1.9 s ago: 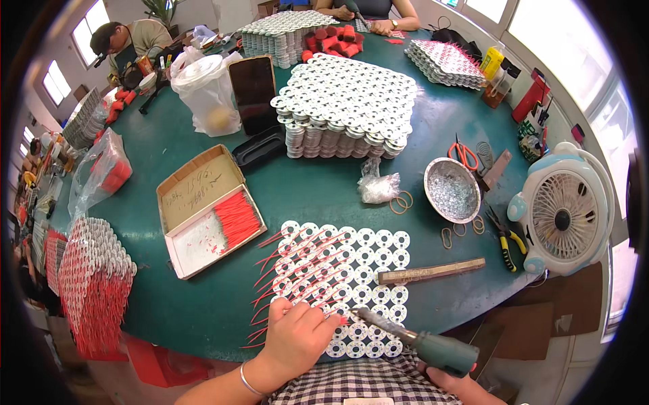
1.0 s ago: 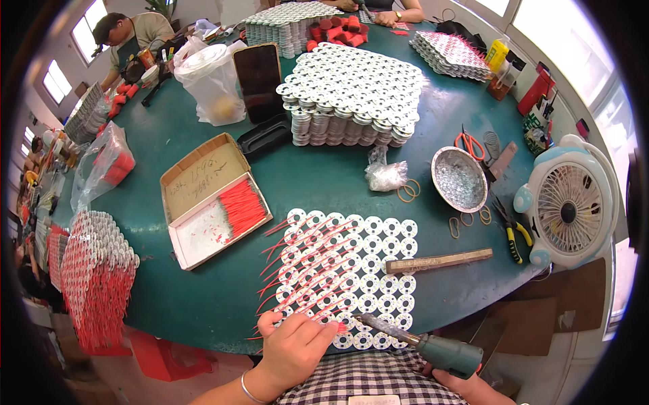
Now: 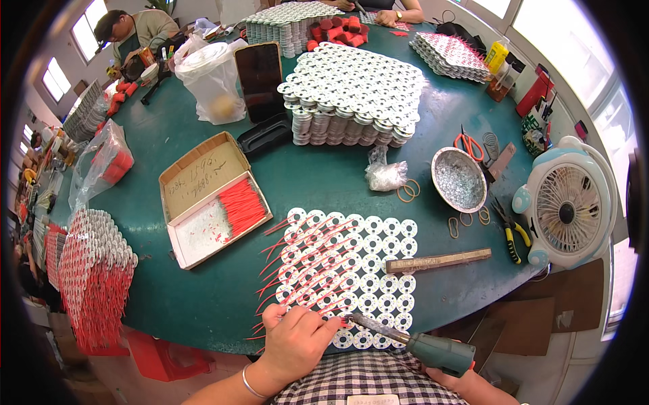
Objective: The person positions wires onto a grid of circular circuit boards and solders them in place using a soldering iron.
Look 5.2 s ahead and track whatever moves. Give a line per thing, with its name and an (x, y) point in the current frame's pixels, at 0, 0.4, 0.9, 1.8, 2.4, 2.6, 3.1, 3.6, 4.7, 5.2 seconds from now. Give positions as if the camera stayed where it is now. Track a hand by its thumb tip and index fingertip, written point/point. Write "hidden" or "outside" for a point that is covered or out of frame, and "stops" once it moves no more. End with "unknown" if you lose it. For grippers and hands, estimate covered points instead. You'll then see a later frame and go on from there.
green soldering gun: (420, 344) (429, 344) (428, 344) (419, 343) (419, 343) (428, 336) hidden (587, 244) (428, 351) (425, 351)
small bunch of red wires: (343, 323) (342, 324) (340, 328) (341, 325) (342, 325) (343, 325) (322, 329) (322, 343) (347, 333) (347, 332)
left hand: (333, 330)/(335, 322) (332, 329)/(334, 323) (328, 336)/(335, 330) (332, 329)/(337, 323) (333, 327)/(335, 324) (334, 327)/(337, 324) (309, 330)/(317, 325) (308, 343)/(315, 341) (338, 338)/(342, 331) (338, 338)/(341, 331)

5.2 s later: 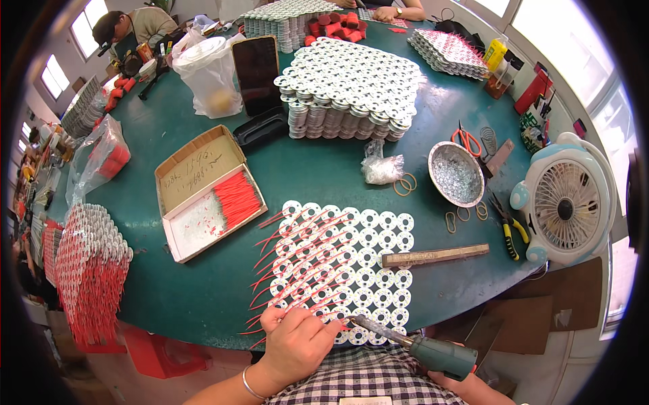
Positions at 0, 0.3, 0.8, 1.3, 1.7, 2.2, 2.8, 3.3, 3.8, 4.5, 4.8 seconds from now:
green soldering gun: (422, 347) (420, 348) (436, 341) (423, 351) (416, 350) (432, 345) (433, 353) (419, 355) (456, 332) (433, 350) (417, 350)
small bunch of red wires: (342, 327) (341, 327) (341, 329) (334, 342) (335, 340) (334, 340) (341, 346) (339, 345) (335, 345) (336, 346) (336, 340)
left hand: (332, 333)/(336, 326) (334, 332)/(336, 326) (328, 333)/(334, 328) (319, 347)/(327, 340) (322, 345)/(328, 338) (318, 344)/(327, 338) (326, 350)/(333, 345) (329, 349)/(332, 345) (322, 350)/(330, 344) (320, 346)/(330, 340) (322, 342)/(330, 336)
right hand: (422, 373)/(421, 355) (421, 372)/(419, 357) (435, 369)/(430, 350) (433, 374)/(426, 352) (423, 378)/(419, 357) (432, 374)/(424, 359) (440, 378)/(433, 354) (427, 381)/(424, 355) (455, 364)/(449, 338) (436, 373)/(430, 355) (422, 375)/(419, 360)

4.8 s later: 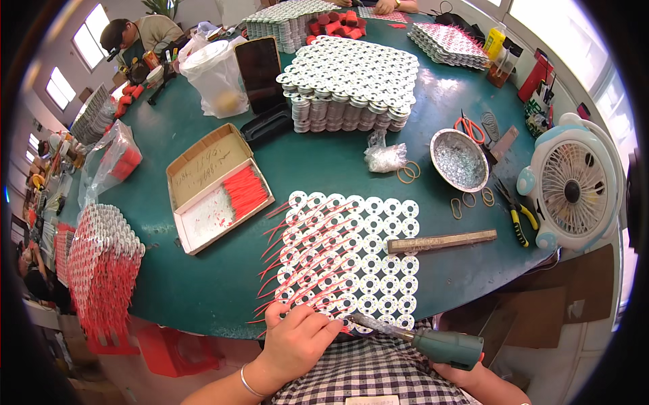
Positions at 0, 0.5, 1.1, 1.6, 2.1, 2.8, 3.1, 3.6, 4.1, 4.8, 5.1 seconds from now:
green soldering gun: (426, 341) (421, 342) (458, 342) (436, 352) (435, 351) (438, 349) (452, 352) (438, 356) (438, 356) (459, 341) (456, 336)
small bunch of red wires: (343, 329) (342, 328) (358, 333) (359, 330) (360, 326) (360, 326) (360, 330) (364, 335) (365, 336) (365, 336) (359, 330)
left hand: (329, 332)/(337, 325) (330, 331)/(336, 324) (341, 337)/(352, 332) (345, 333)/(353, 328) (346, 330)/(355, 326) (349, 329)/(352, 328) (347, 333)/(356, 327) (352, 338)/(356, 333) (350, 337)/(360, 333) (349, 336)/(359, 332) (347, 332)/(353, 326)
right hand: (431, 367)/(428, 351) (429, 366)/(425, 347) (457, 367)/(449, 349) (437, 374)/(438, 356) (438, 373)/(437, 357) (437, 374)/(435, 357) (444, 375)/(443, 356) (440, 377)/(439, 361) (440, 379)/(444, 355) (457, 367)/(447, 348) (455, 360)/(445, 343)

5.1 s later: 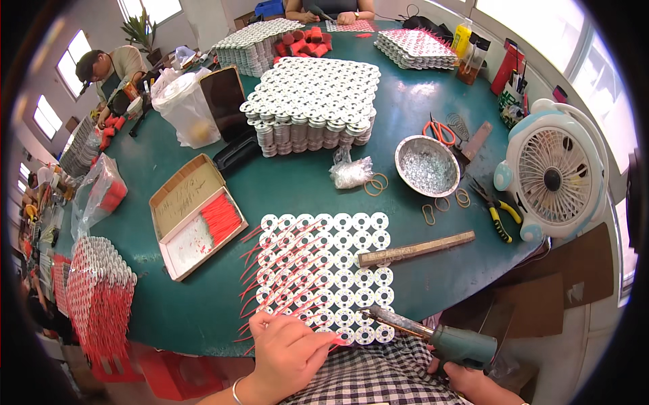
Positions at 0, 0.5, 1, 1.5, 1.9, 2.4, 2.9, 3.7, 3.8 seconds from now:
green soldering gun: (443, 339) (421, 344) (417, 345) (442, 331) (431, 345) (429, 345) (426, 344) (457, 291) (460, 283)
small bunch of red wires: (338, 342) (340, 324) (339, 323) (339, 332) (344, 330) (342, 328) (341, 325) (317, 326) (310, 319)
left hand: (327, 345)/(331, 338) (331, 331)/(333, 324) (330, 328)/(333, 323) (327, 333)/(331, 328) (337, 336)/(343, 334) (336, 334)/(333, 336) (334, 332)/(334, 331) (310, 331)/(313, 328) (300, 325)/(304, 322)
right hand: (444, 363)/(434, 347) (423, 366)/(421, 353) (422, 363)/(419, 349) (445, 349)/(435, 340) (437, 367)/(434, 351) (436, 367)/(432, 351) (433, 367)/(429, 348) (453, 324)/(444, 300) (458, 317)/(449, 293)

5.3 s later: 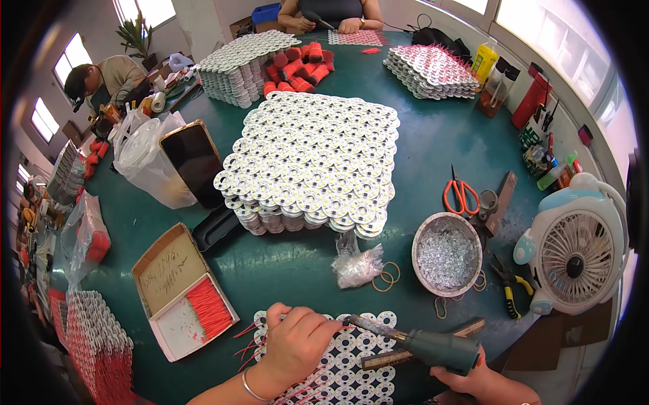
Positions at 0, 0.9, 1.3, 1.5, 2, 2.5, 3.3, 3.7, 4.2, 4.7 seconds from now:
green soldering gun: (420, 343) (446, 344) (430, 351) (425, 350) (439, 350) (430, 365) (414, 370) (446, 359) (433, 361) (423, 367)
small bunch of red wires: (341, 324) (344, 337) (349, 332) (349, 332) (349, 332) (340, 346) (340, 345) (340, 344) (348, 348) (345, 350)
left hand: (328, 332)/(336, 328) (328, 343)/(334, 337) (336, 339)/(344, 333) (337, 338)/(343, 333) (337, 339)/(344, 336) (327, 355)/(335, 349) (329, 355)/(338, 349) (333, 355)/(339, 348) (336, 359)/(345, 354) (335, 360)/(344, 354)
right hand: (431, 369)/(427, 343) (454, 371)/(450, 345) (439, 377)/(436, 355) (434, 379)/(432, 353) (439, 380)/(438, 351) (430, 392)/(432, 370) (418, 395)/(429, 365) (447, 385)/(444, 361) (443, 385)/(440, 361) (437, 390)/(435, 374)

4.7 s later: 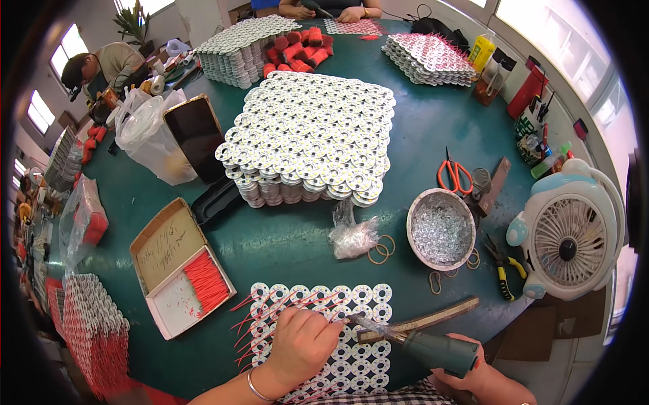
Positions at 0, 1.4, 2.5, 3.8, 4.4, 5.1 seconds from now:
green soldering gun: (418, 344) (410, 364) (488, 312) (406, 367) (443, 348) (488, 313)
small bunch of red wires: (341, 324) (330, 330) (325, 328) (335, 331) (336, 331) hidden
left hand: (331, 335)/(340, 328) (324, 342)/(327, 336) (315, 342)/(320, 331) (325, 345)/(333, 334) (326, 345)/(334, 334) (374, 340)/(379, 322)
right hand: (432, 368)/(430, 352) (405, 388)/(414, 373) (475, 343)/(475, 318) (399, 392)/(412, 378) (434, 375)/(436, 355) (475, 339)/(475, 315)

